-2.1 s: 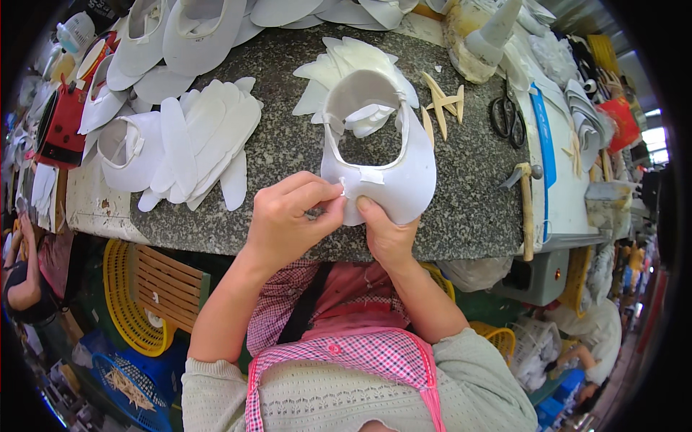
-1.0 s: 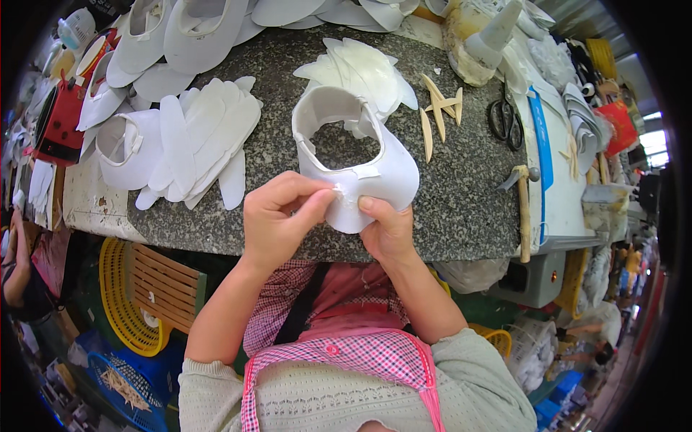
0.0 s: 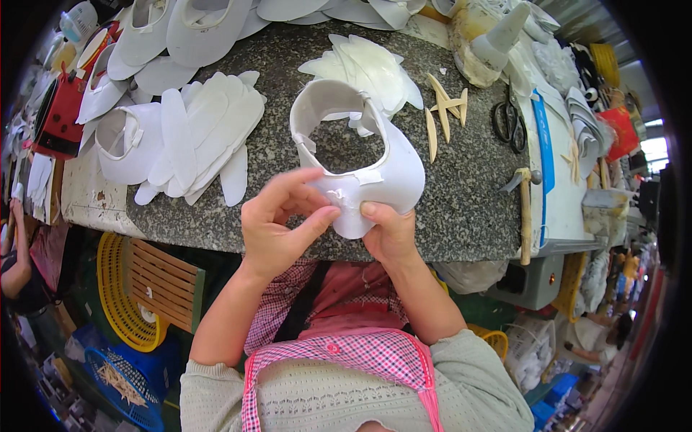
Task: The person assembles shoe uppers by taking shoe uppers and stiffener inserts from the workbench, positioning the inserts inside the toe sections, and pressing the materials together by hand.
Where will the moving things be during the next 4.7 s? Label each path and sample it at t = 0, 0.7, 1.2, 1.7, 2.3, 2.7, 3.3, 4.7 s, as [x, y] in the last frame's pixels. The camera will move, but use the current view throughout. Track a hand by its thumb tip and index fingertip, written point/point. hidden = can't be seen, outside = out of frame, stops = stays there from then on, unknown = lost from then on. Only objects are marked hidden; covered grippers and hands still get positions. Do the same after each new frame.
white shoe upper with rhinestone bow: [357, 164] [359, 166] [352, 170] [356, 146] [339, 168] [351, 164] [322, 181] [315, 199]
left hand: [330, 208]/[328, 183] [332, 206]/[330, 173] [335, 196]/[336, 188] [279, 308]/[269, 314] [299, 236]/[296, 220] [312, 215]/[311, 211] [253, 307]/[244, 300] [363, 148]/[359, 131]
right hand: [363, 209]/[365, 168] [370, 207]/[366, 166] [366, 210]/[360, 171] [358, 209]/[363, 167] [347, 216]/[345, 179] [350, 224]/[354, 192] [339, 248]/[333, 232] [388, 110]/[381, 89]

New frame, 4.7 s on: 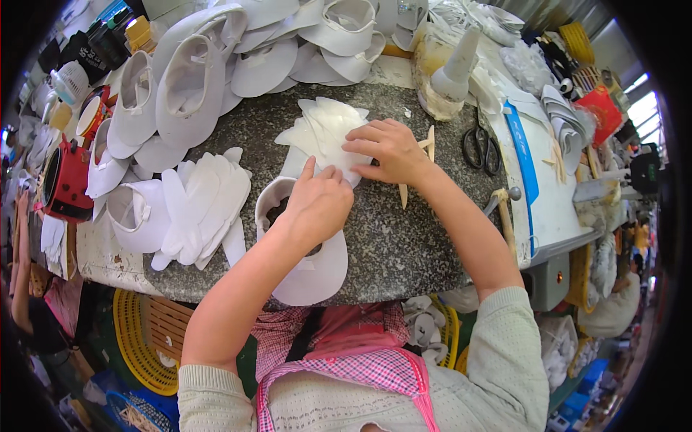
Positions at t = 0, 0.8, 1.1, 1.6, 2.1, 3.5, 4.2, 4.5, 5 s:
white shoe upper with rhinestone bow: [304, 255] [304, 255] [304, 255] [304, 255] [299, 241] [334, 264] [322, 243] [333, 243] [356, 241]
crescent-shaped white toe stiffener: [337, 146] [344, 208] [311, 275] [311, 280] [309, 278] [351, 305] hidden hidden hidden
left hand: [342, 204]/[337, 189] [308, 212]/[289, 167] [281, 276]/[282, 274] [290, 285]/[287, 280] [282, 284]/[265, 271] [262, 322]/[252, 289] [281, 245]/[293, 206] [319, 284]/[303, 242] [306, 255]/[303, 251]
right hand: [360, 165]/[350, 148] [414, 167]/[410, 181] [348, 260]/[356, 257] [341, 263]/[354, 262] [336, 264]/[350, 259] [370, 244]/[359, 215] [328, 297]/[327, 270] [336, 252]/[324, 236] [325, 266]/[320, 244]

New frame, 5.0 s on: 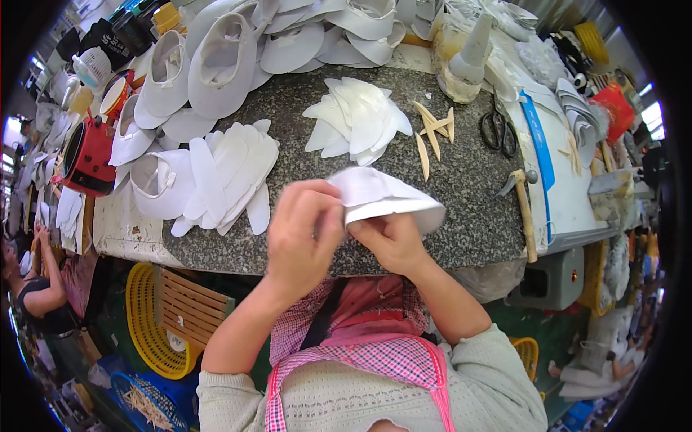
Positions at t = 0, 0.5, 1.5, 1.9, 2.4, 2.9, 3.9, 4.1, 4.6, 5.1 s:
white shoe upper with rhinestone bow: [381, 201] [365, 213] [341, 190] [341, 190] [341, 190] [341, 190] [341, 190] [341, 190] [341, 190] [347, 192]
long white stiffener strip: [205, 179] [205, 179] [205, 179] [212, 178] [49, 150] [76, 159] [67, 193] [67, 167] [412, 120] [406, 152]
left hand: [332, 208]/[329, 204] [298, 191]/[309, 197] [213, 222]/[209, 203] [202, 165]/[197, 151] [32, 176]/[34, 173] [71, 159]/[69, 160] [60, 218]/[62, 213] [53, 180]/[58, 170] [313, 183]/[302, 152] [335, 225]/[330, 205]
right hand: [349, 224]/[345, 204] [390, 238]/[385, 226] [359, 241]/[389, 190] [241, 250]/[222, 211] [231, 255]/[222, 197] [247, 256]/[228, 222] [240, 254]/[220, 226] [217, 228]/[194, 178] [432, 127]/[431, 116] [413, 171]/[435, 149]

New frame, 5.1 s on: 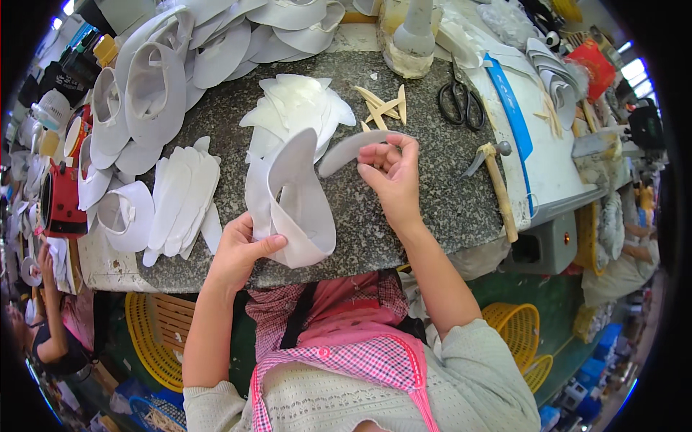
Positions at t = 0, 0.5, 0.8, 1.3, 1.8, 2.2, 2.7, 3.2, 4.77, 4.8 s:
white shoe upper with rhinestone bow: [290, 202] [280, 209] [261, 177] [260, 191] [265, 219] [269, 201] [286, 198] [275, 225] [286, 175] [283, 176]
long white stiffener strip: [351, 146] [345, 143] [497, 128] [442, 178] [385, 202] [372, 208] [325, 244] hidden [291, 203] [287, 203]
left hand: [283, 238]/[278, 215] [266, 247]/[268, 221] [271, 228]/[275, 208] [258, 231]/[260, 225] [255, 246]/[263, 224] [258, 238]/[269, 223] [262, 234]/[272, 214] [255, 255]/[263, 236] [273, 231]/[280, 208] [272, 231]/[279, 208]
right hand: [361, 166]/[384, 137] [372, 136]/[363, 115] [481, 142]/[476, 125] [433, 200]/[412, 177] [407, 208]/[388, 187] [388, 223]/[375, 210] [325, 240]/[318, 229] [310, 232]/[309, 222] [317, 199]/[318, 192] [317, 200]/[318, 193]

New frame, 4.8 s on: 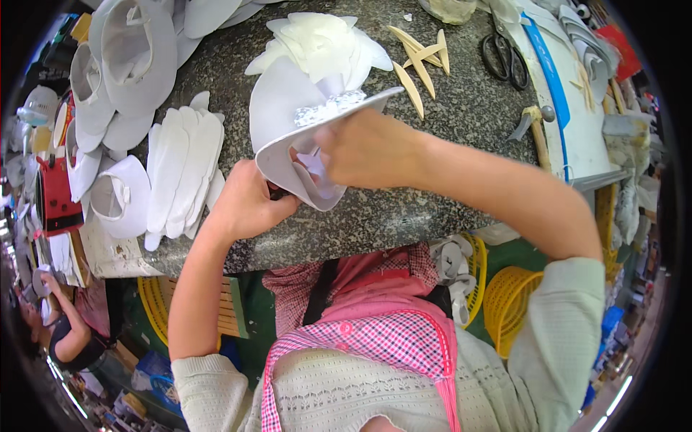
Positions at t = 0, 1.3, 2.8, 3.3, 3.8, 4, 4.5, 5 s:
white shoe upper with rhinestone bow: [306, 132] [311, 133] [313, 137] [314, 138] [349, 151] [347, 145] [344, 134] [367, 177]
left hand: [295, 199]/[301, 170] [295, 202]/[306, 176] [297, 201]/[310, 175] [297, 204]/[311, 176] [296, 201]/[314, 175] [296, 200]/[316, 170] [301, 191]/[321, 154] [358, 284]/[368, 282]
right hand: [347, 159]/[348, 151] [332, 160]/[331, 149] [367, 319]/[362, 294] [332, 169]/[337, 148] [348, 159]/[336, 140] [341, 158]/[328, 140] [371, 162]/[372, 150] [343, 211]/[315, 180]

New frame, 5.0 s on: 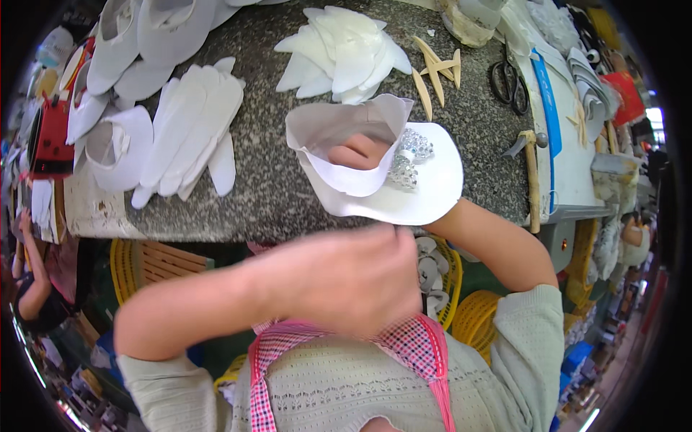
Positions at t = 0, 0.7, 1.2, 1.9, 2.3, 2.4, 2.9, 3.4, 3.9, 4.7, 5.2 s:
white shoe upper with rhinestone bow: [375, 162] [274, 163] [273, 182] [252, 148] [350, 128] [370, 91] [304, 106] [280, 182] [287, 178] [298, 177] [302, 160]
pointed wooden stick: [423, 94] [423, 94] [423, 94] [423, 94] [423, 94] [423, 94] [427, 93] [293, 175] hidden hidden hidden
left hand: [357, 258]/[370, 256] [278, 224]/[277, 214] [282, 236]/[288, 212] [239, 228]/[214, 177] [358, 172]/[297, 68] [345, 165]/[323, 64] [299, 179]/[306, 163] [274, 196]/[277, 188] [278, 209]/[287, 196] [282, 213]/[300, 181] [288, 210]/[307, 174]
right hand: [346, 192]/[325, 156] [305, 172]/[313, 170] [325, 214]/[313, 200] [338, 216]/[323, 200] [399, 176]/[393, 127] [388, 179]/[394, 139] [436, 102]/[440, 98] [333, 180]/[318, 173] [330, 177]/[312, 167] [326, 171]/[307, 147] [330, 169]/[322, 153]

